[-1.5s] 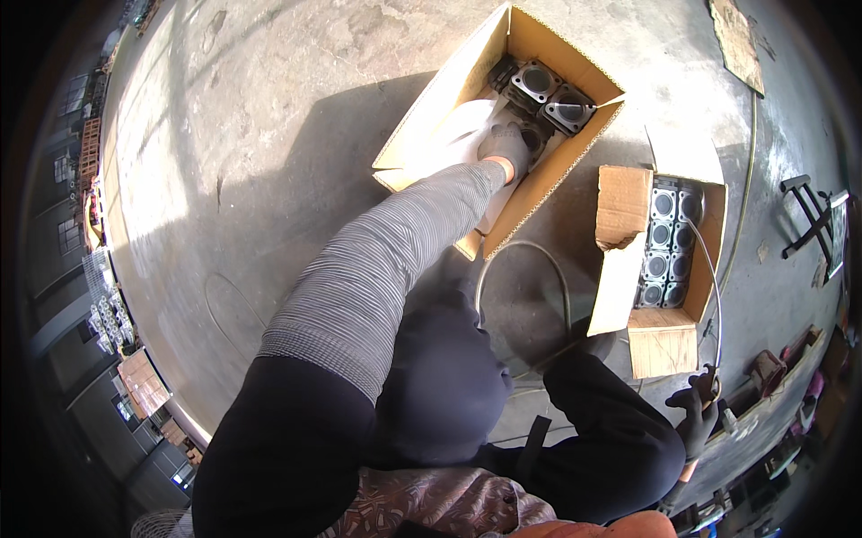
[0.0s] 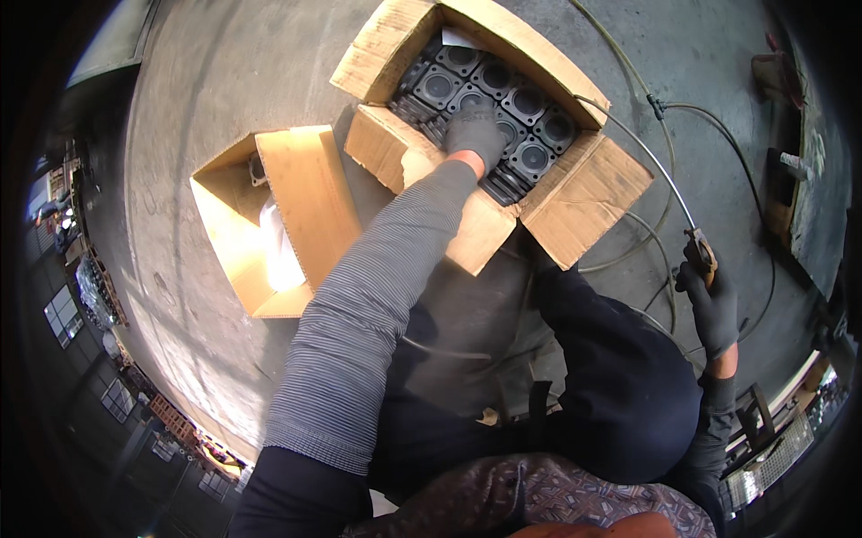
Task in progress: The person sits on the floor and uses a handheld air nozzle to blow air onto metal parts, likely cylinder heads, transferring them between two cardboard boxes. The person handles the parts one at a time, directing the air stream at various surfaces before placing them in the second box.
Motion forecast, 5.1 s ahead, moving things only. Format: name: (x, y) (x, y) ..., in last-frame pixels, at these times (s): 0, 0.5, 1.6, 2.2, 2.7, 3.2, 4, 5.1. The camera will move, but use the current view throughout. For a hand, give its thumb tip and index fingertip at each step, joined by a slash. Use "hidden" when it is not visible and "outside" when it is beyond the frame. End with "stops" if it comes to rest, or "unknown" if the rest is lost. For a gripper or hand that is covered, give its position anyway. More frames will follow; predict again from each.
air blow gun with long curved nozzle: (702, 253) (697, 258) (698, 277) (790, 293) (749, 386) (726, 471) (728, 502) (658, 446)
square metal cylinder head part: (504, 133) (502, 131) (502, 131) (497, 174) (475, 263) (425, 300) (394, 346) (440, 408)
left hand: (505, 134)/(489, 111) (505, 130)/(490, 113) (532, 149)/(519, 133) (474, 157)/(494, 142) (441, 249)/(461, 231) (416, 294)/(433, 284) (367, 352)/(362, 330) (416, 408)/(406, 384)
right hand: (687, 271)/(689, 249) (682, 275)/(684, 252) (683, 291)/(683, 273) (754, 323)/(750, 295) (738, 412)/(743, 376) (713, 488)/(717, 458) (702, 517)/(715, 481) (617, 463)/(634, 424)

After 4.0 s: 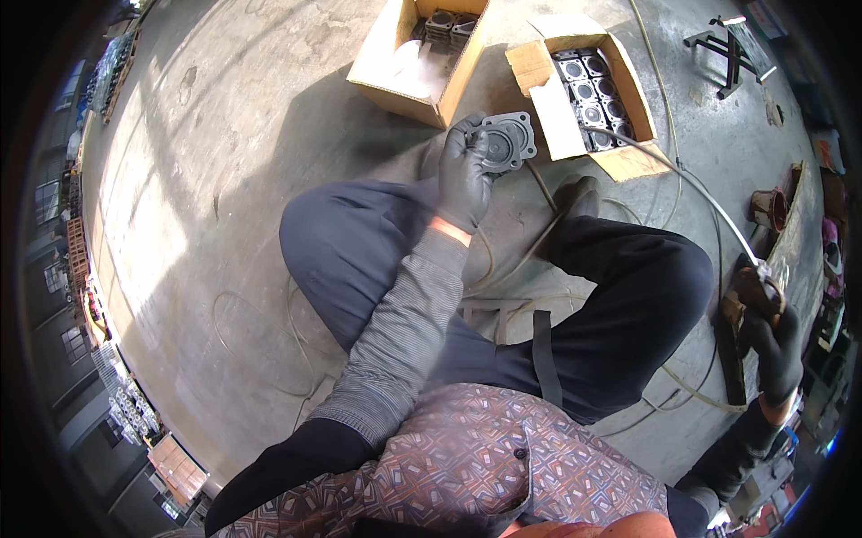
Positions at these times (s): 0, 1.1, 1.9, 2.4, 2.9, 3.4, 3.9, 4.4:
air blow gun with long curved nozzle: (765, 288) (713, 193) (571, 84) (556, 76) (548, 81) (551, 76) stops
square metal cylinder head part: (502, 143) (553, 168) (523, 129) (499, 115) stops
left hand: (480, 132)/(483, 120) (540, 152)/(543, 133) (518, 107)/(506, 89) (489, 96)/(482, 80) (495, 101)/(485, 82) (495, 98)/(486, 80) stops
right hand: (750, 319)/(746, 286) (689, 221)/(693, 197) (562, 111)/(560, 120) (547, 101)/(540, 114) (535, 106)/(529, 112) (543, 102)/(538, 112) (537, 106)/(531, 111) (542, 100)/(535, 110)

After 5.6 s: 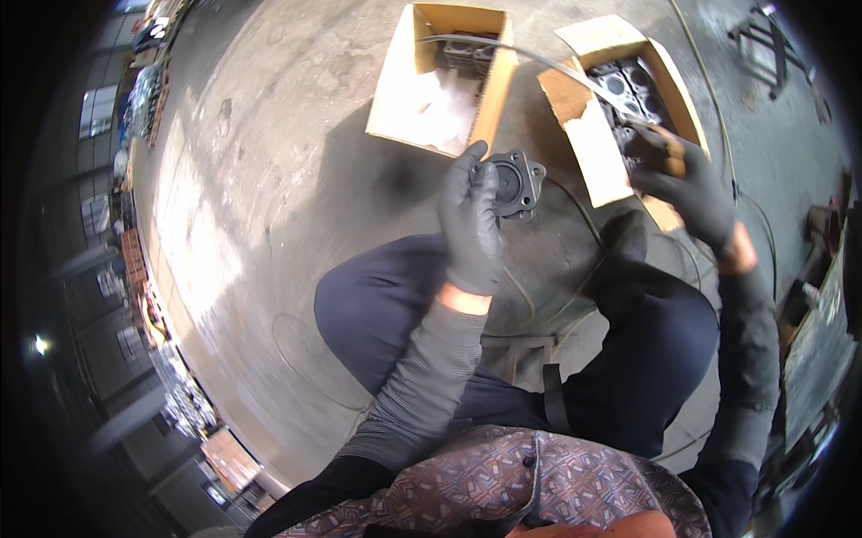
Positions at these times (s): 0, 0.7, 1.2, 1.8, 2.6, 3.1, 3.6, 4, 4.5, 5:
air blow gun with long curved nozzle: (656, 145) (733, 245) (759, 234) (753, 232) (748, 232) (745, 232) (755, 259) (746, 294) (739, 302) (738, 307)
square metal cylinder head part: (509, 184) (487, 178) (476, 92) (489, 100) (488, 98) (489, 93) hidden hidden hidden hidden
left hand: (485, 167)/(486, 147) (483, 152)/(494, 140) (470, 88)/(475, 83) (483, 97)/(478, 89) (488, 94)/(479, 89) (494, 102)/(479, 90) (474, 100)/(477, 100) (456, 74)/(449, 75) (627, 176)/(637, 173) (658, 162)/(672, 157)
right hand: (640, 178)/(633, 150) (736, 268)/(728, 250) (739, 250)/(745, 226) (729, 243)/(736, 221) (726, 243)/(730, 226) (725, 243)/(726, 233) (732, 267)/(740, 244) (729, 299)/(733, 286) (724, 305)/(728, 295) (723, 307)/(727, 297)

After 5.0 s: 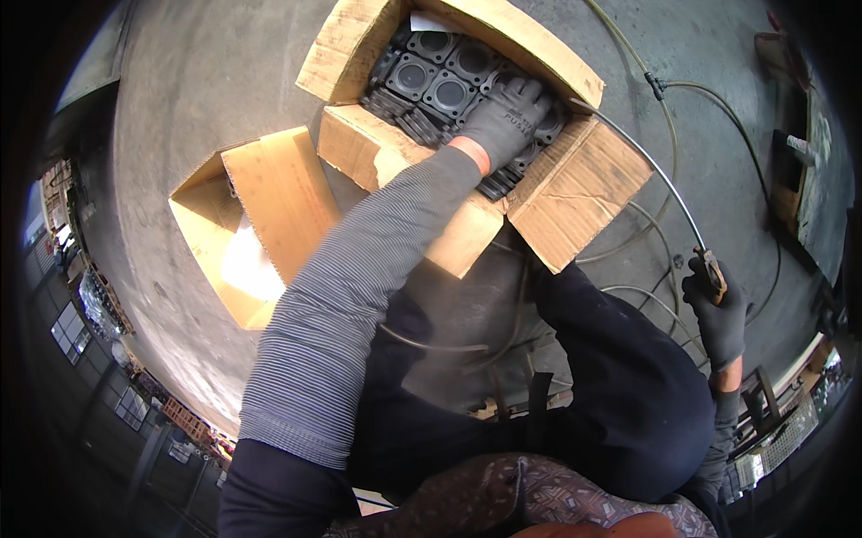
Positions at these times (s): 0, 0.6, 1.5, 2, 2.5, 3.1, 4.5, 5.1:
air blow gun with long curved nozzle: (713, 274) (710, 276) (701, 275) (692, 239) (552, 206) (619, 208) (681, 275) (692, 277)
square metal cylinder head part: (516, 87) (517, 90) (512, 87) (502, 156) (488, 233) (428, 201) (508, 79) (503, 74)
left hand: (530, 122)/(544, 102) (532, 120)/(539, 98) (521, 125)/(533, 97) (489, 184)/(484, 122) (481, 251)/(467, 187) (440, 203)/(433, 172) (507, 89)/(515, 74) (511, 96)/(518, 81)
right hand: (690, 284)/(694, 262) (688, 287)/(693, 269) (680, 285)/(685, 264) (664, 254)/(664, 218) (528, 244)/(528, 223) (585, 239)/(584, 209) (656, 286)/(659, 274) (668, 286)/(670, 271)

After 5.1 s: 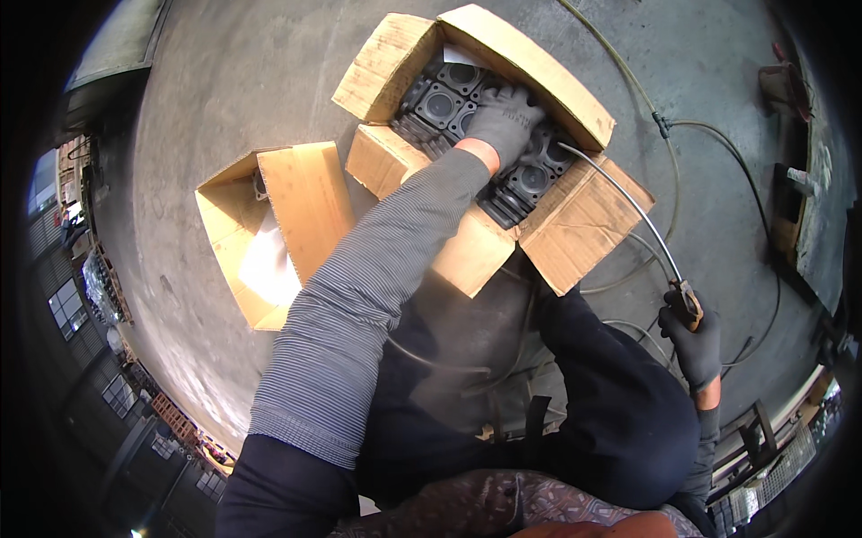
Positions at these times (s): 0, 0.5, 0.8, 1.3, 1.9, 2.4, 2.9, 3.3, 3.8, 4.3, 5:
air blow gun with long curved nozzle: (688, 304) (685, 309) (687, 313) (696, 317) (697, 385) (689, 269) (647, 243) (646, 248) (691, 281) (678, 300) (689, 307)
square metal cylinder head part: (523, 110) (525, 122) (525, 121) (501, 131) (397, 268) (287, 220) (333, 185) (336, 185) hidden hidden hidden
left hand: (528, 131)/(536, 117) (515, 163)/(521, 149) (518, 155)/(524, 140) (506, 140)/(507, 106) (395, 264)/(401, 231) (282, 217)/(280, 208) (322, 173)/(315, 172) (332, 181)/(328, 178) (308, 197)/(306, 191) (495, 218)/(509, 187) (508, 206)/(521, 187)
right hand: (665, 313)/(668, 299) (662, 318)/(666, 302) (664, 323)/(669, 302) (671, 323)/(677, 304) (673, 403)/(673, 382) (652, 291)/(656, 249) (612, 271)/(619, 238) (612, 274)/(620, 242) (661, 298)/(666, 262) (658, 314)/(665, 297) (667, 313)/(671, 294)

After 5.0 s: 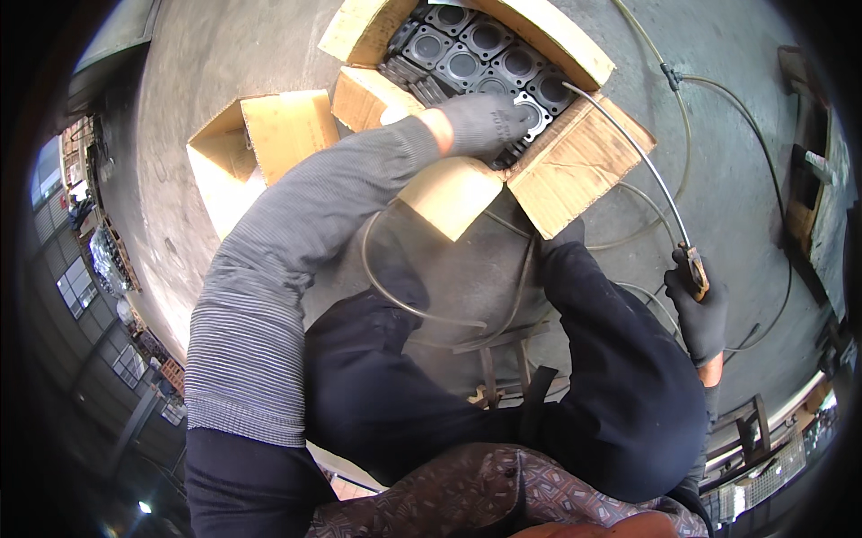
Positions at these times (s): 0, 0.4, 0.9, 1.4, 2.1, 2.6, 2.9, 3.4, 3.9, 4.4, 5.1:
air blow gun with long curved nozzle: (695, 272) (704, 274) (740, 406) (654, 537) outside outside outside outside outside outside outside
thick flanged metal part with center hole: (528, 118) (491, 126) (407, 262) (418, 344) (374, 358) (369, 357) (396, 360) (425, 356) (429, 336) (402, 365) (374, 394)
left hand: (500, 149)/(515, 129) (470, 120)/(480, 106) (361, 244)/(409, 204) (379, 325)/(394, 325) (346, 339)/(362, 354) (339, 333)/(360, 350) (352, 342)/(366, 345) (382, 340)/(398, 333) (417, 333)/(405, 310) (372, 355)/(387, 349) (361, 380)/(381, 393)
right hand: (671, 276)/(676, 255) (675, 284)/(677, 247) (701, 417)/(716, 384) (631, 533)/(641, 523) outside outside outside outside outside outside outside

